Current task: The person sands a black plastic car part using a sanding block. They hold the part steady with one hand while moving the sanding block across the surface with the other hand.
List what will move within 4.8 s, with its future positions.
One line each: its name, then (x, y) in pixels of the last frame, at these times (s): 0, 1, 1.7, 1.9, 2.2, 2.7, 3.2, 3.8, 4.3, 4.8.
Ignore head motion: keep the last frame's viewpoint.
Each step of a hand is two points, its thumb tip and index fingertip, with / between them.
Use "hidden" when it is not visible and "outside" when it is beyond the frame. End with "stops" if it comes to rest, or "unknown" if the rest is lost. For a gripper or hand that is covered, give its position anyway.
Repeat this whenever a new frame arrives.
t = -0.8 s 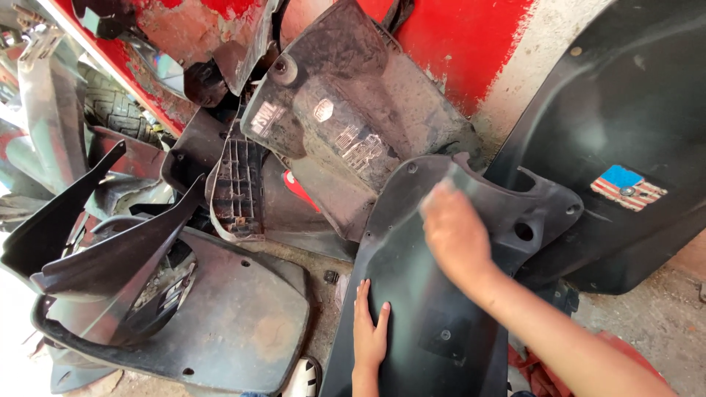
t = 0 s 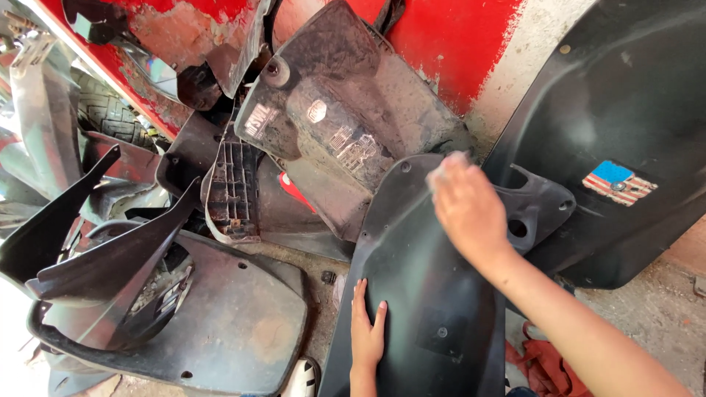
small grey sanding block: (448, 173) (452, 189) (440, 213) (452, 204) (464, 191) (477, 186) (460, 232) (460, 248) (491, 223) (499, 207)
right hand: (433, 209)/(428, 189) (442, 215)/(440, 197) (434, 241)/(431, 220) (443, 233)/(439, 216) (451, 230)/(445, 209) (460, 225)/(453, 205) (461, 255)/(453, 236) (466, 267)/(455, 252) (481, 254)/(473, 239) (482, 241)/(475, 225)

